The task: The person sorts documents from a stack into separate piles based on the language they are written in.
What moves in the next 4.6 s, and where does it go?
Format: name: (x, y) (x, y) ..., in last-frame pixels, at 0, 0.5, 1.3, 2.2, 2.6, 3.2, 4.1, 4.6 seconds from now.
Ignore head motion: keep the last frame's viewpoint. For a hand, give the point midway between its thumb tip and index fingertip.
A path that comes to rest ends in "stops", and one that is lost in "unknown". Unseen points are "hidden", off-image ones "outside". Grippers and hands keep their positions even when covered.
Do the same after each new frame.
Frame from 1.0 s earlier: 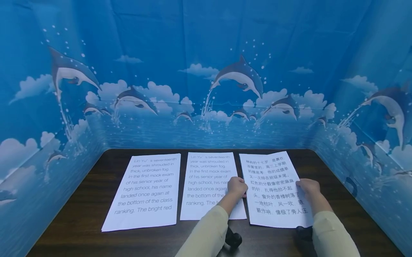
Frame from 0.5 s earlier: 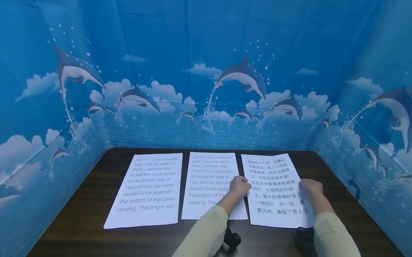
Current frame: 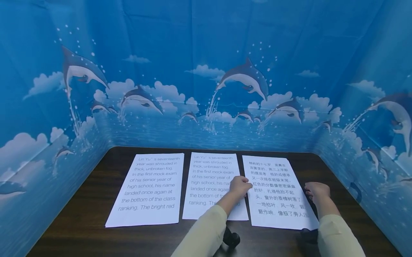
left hand: (246, 183) (237, 175) (211, 166) (181, 168) (184, 173) (184, 174) (182, 178) (179, 171)
right hand: (305, 185) (304, 178) (280, 167) (250, 170) (241, 175) (238, 176) (234, 180) (233, 172)

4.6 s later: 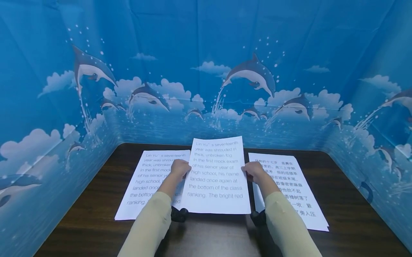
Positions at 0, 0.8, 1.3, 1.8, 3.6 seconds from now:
white sheet with English text: (216, 173) (200, 166) (186, 165) (174, 168) (160, 178)
left hand: (185, 168) (168, 160) (154, 160) (141, 159) (129, 168)
right hand: (238, 169) (222, 160) (209, 160) (196, 163) (182, 171)

